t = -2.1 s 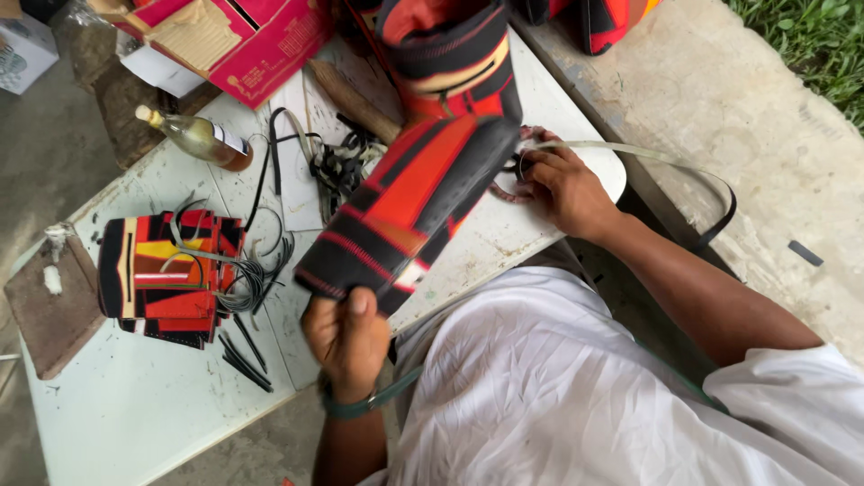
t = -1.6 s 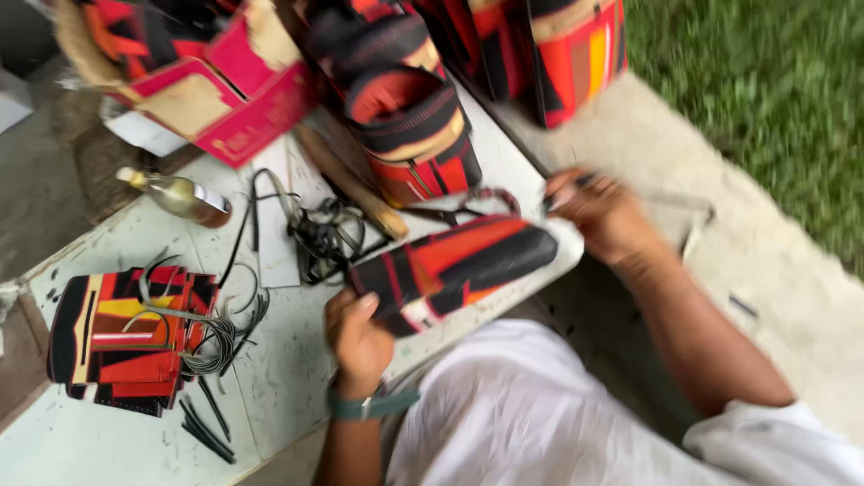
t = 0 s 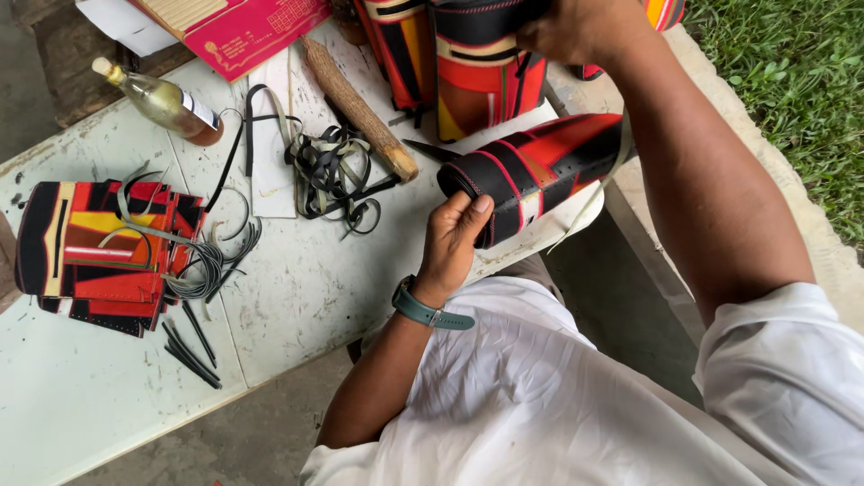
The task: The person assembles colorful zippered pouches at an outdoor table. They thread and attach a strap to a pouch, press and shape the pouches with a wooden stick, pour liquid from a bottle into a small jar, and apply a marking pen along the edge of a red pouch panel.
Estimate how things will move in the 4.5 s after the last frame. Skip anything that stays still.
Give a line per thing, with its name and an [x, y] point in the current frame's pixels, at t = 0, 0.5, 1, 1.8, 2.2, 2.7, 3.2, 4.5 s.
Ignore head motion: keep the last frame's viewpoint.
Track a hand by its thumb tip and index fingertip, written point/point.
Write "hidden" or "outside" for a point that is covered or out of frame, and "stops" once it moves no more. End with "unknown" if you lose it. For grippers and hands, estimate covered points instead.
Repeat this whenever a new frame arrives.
red and black patchwork pouch with blue patch: [533, 173] [529, 186] [547, 144] [560, 157] [562, 155] [553, 162] [550, 168] [547, 174]
long black strap: [614, 169] [622, 160] [635, 147] [617, 176] [619, 183] [624, 162] [642, 164] [656, 168]
red patchwork pouch with green zipper and cream band: [489, 65] [484, 78] [476, 99] stops
left hand: [485, 198]/[498, 206] [481, 213]/[499, 214] [459, 166]/[479, 154] [476, 178]/[495, 195] [473, 178]/[500, 189] [500, 201]/[505, 196] [495, 212]/[499, 195] [491, 216]/[499, 201]

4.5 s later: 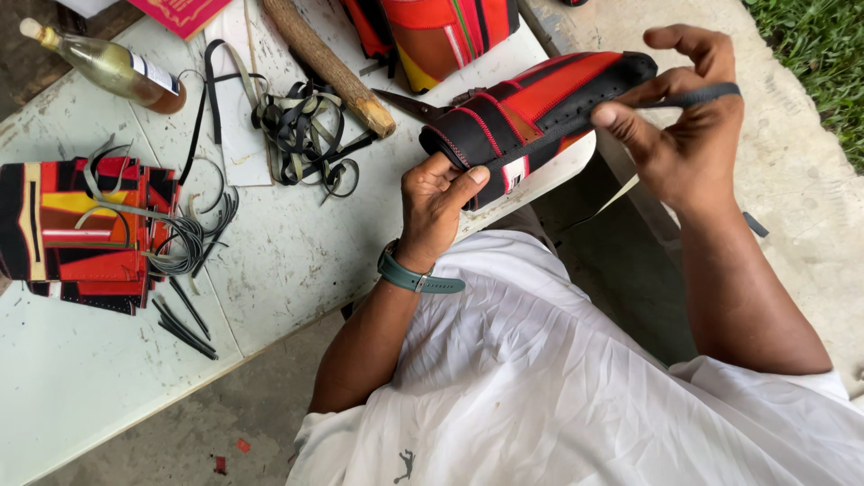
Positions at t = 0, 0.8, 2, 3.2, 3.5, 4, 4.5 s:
red and black patchwork pouch with blue patch: [537, 119] [526, 122] [497, 124] [474, 148] [468, 153] [485, 150] [478, 148]
long black strap: [655, 104] [632, 101] [587, 102] [553, 129] [561, 126] [603, 93] [594, 95]
left hand: [480, 169]/[488, 152] [492, 174]/[491, 158] [481, 163]/[480, 127] [479, 159]/[477, 157] [439, 90]/[416, 68] [514, 156]/[502, 87] [522, 142]/[507, 80]
right hand: [588, 118]/[616, 106] [580, 118]/[600, 101] [541, 122]/[574, 120] [508, 151]/[527, 137] [514, 147]/[531, 136] [575, 101]/[585, 97] [556, 104]/[569, 94]

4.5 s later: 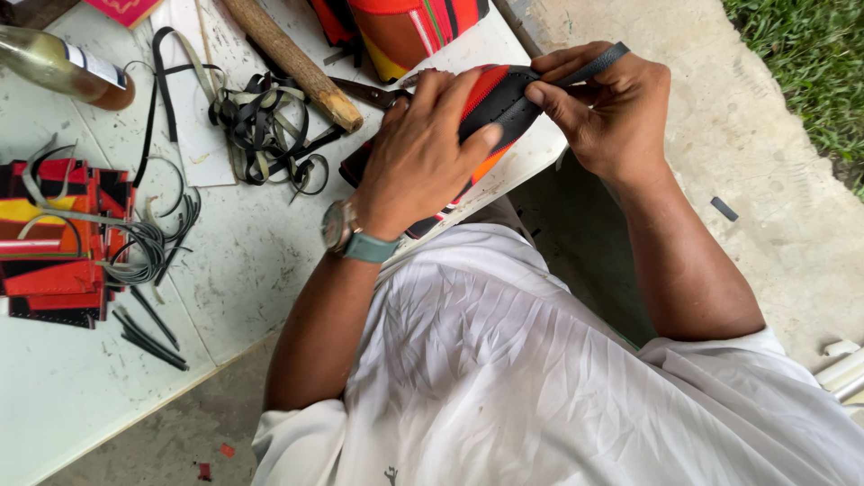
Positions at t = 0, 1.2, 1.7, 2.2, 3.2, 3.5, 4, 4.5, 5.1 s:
red and black patchwork pouch with blue patch: [452, 139] [438, 144] [525, 79] [511, 73] [516, 104] [512, 101] [495, 101] [485, 106] [478, 108]
long black strap: [567, 81] [516, 99] [601, 54] [574, 54] [566, 149] [566, 116] [529, 110] [517, 119] [506, 121]
left hand: [497, 132]/[479, 68] [480, 148]/[477, 99] [641, 407]/[737, 326] outside [489, 181]/[459, 137] [485, 177]/[450, 131] [474, 186]/[431, 134] [442, 166]/[422, 143] [432, 172]/[411, 154]
right hand: [530, 91]/[541, 80] [534, 74]/[531, 72] [627, 41]/[634, 34] [599, 39]/[606, 32] [580, 151]/[602, 128] [569, 116]/[598, 99] [540, 99]/[557, 90] [523, 108]/[539, 92] [506, 115]/[522, 103]

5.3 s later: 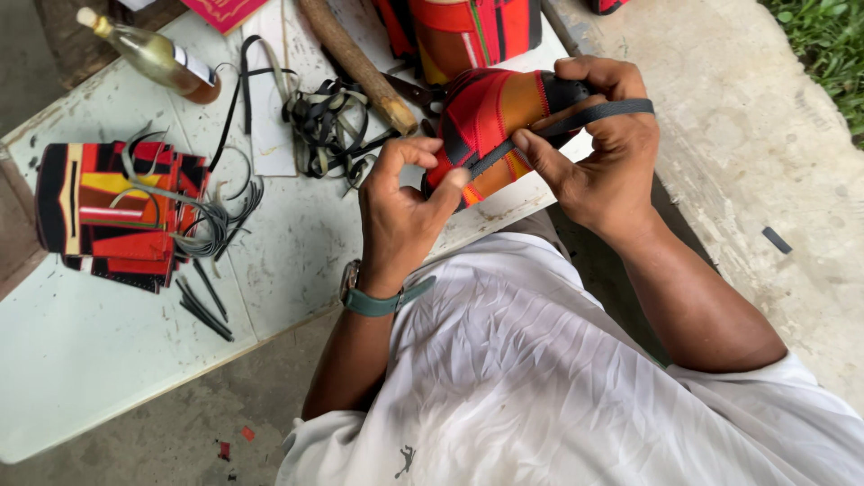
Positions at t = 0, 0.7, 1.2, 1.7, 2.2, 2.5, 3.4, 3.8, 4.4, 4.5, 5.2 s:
red and black patchwork pouch with blue patch: [497, 128] [497, 117] [524, 122] [528, 123] [510, 136] [630, 95] [598, 125] [591, 128] [545, 128] [547, 124] [550, 143]
long black strap: [520, 142] [524, 123] [587, 127] [606, 125] [567, 140] [587, 129] [634, 164] [616, 155] [577, 145] [564, 140] [585, 161]
left hand: [462, 173]/[432, 159] [515, 166]/[483, 83] [529, 156]/[519, 96] [533, 163]/[520, 104] [498, 173]/[498, 124] [527, 171]/[536, 110] [541, 201]/[531, 163] [531, 202]/[522, 165] [495, 192]/[482, 153] [494, 171]/[487, 131] [490, 187]/[489, 145]
right hand: [519, 137]/[538, 126] [518, 124]/[542, 113] [594, 121]/[603, 107] [646, 103]/[659, 95] [600, 113]/[612, 107] [555, 151]/[570, 148] [600, 175]/[634, 162] [575, 163]/[608, 153] [551, 148]/[582, 145] [552, 144]/[579, 140] [615, 147]/[633, 148]

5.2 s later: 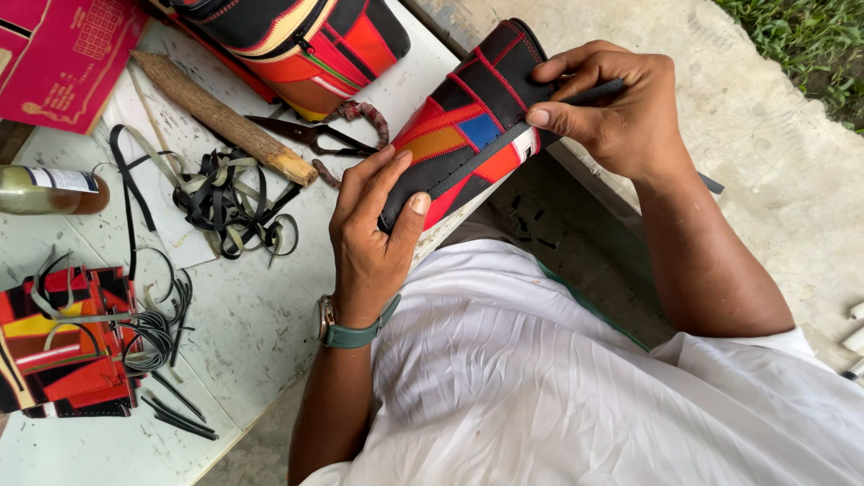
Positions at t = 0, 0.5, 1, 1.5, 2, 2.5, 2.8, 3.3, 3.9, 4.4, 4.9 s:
red and black patchwork pouch with blue patch: [466, 132] [459, 124] [473, 144] [474, 149] [467, 141] [424, 287] [345, 197] [380, 194] [431, 209] [428, 213] [418, 211]
long black strap: [506, 139] [487, 140] [512, 154] [506, 154] [490, 166] [453, 312] [380, 233] [400, 202] [454, 192] [409, 177] [401, 184]
left hand: [420, 198]/[404, 155] [464, 146]/[419, 78] [480, 172]/[428, 101] [473, 174]/[423, 101] [474, 169]/[427, 98] [471, 346]/[390, 197] [390, 275]/[312, 193] [360, 208]/[310, 107] [400, 200]/[363, 184] [418, 215]/[419, 203] [440, 213]/[427, 204]
right hand: [533, 113]/[552, 108] [509, 119]/[538, 113] [564, 121]/[586, 123] [545, 124]/[569, 123] [506, 162]/[523, 57] [485, 268]/[410, 187] [405, 218]/[311, 141] [418, 138]/[274, 61] [421, 150]/[341, 64] [446, 186]/[434, 173] [457, 188]/[457, 174]

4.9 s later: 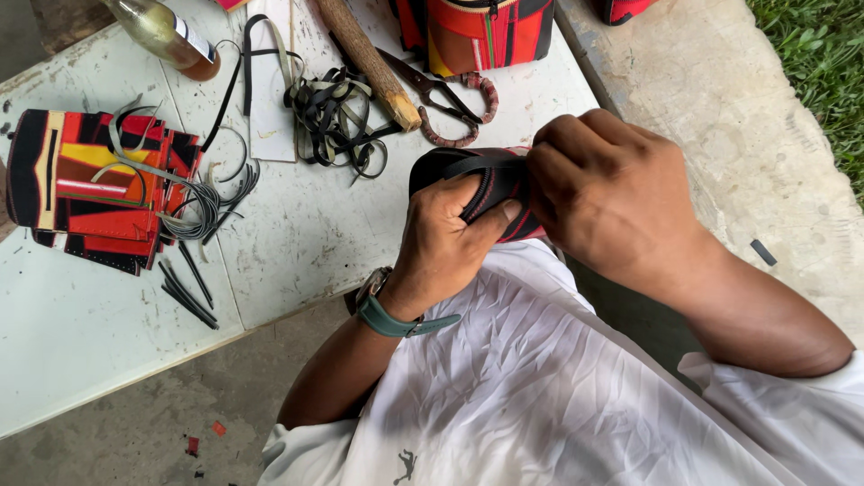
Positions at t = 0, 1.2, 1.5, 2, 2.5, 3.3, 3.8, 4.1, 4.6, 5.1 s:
red and black patchwork pouch with blue patch: [493, 193] [503, 172] [486, 174] [426, 174] [355, 175] [394, 154] [421, 138] [423, 140] [406, 143] [345, 196]
long black strap: [489, 163] [490, 141] [473, 144] [408, 151] [331, 170] [392, 168] [432, 156] [435, 155] [414, 149] hidden
scissors with wrapped handles: [432, 90] [432, 90] [432, 90] [432, 90] [434, 97] [534, 155] [490, 247] [478, 242] [539, 169] [482, 145]
left hand: [511, 202]/[502, 190] [491, 176]/[486, 166] [499, 180]/[492, 163] [371, 198]/[364, 178] [299, 253]/[310, 197] [371, 205]/[371, 185] [407, 193]/[399, 170] [404, 200]/[398, 177] [370, 204]/[375, 182] [308, 240]/[305, 233]
right hand: [537, 185]/[545, 172] [545, 161]/[549, 143] [514, 167]/[533, 150] [606, 86]/[625, 116] [453, 142]/[456, 94] [549, 180]/[531, 174] [544, 248]/[512, 274] [525, 245]/[495, 269] [540, 198]/[544, 187] [489, 183]/[491, 140]

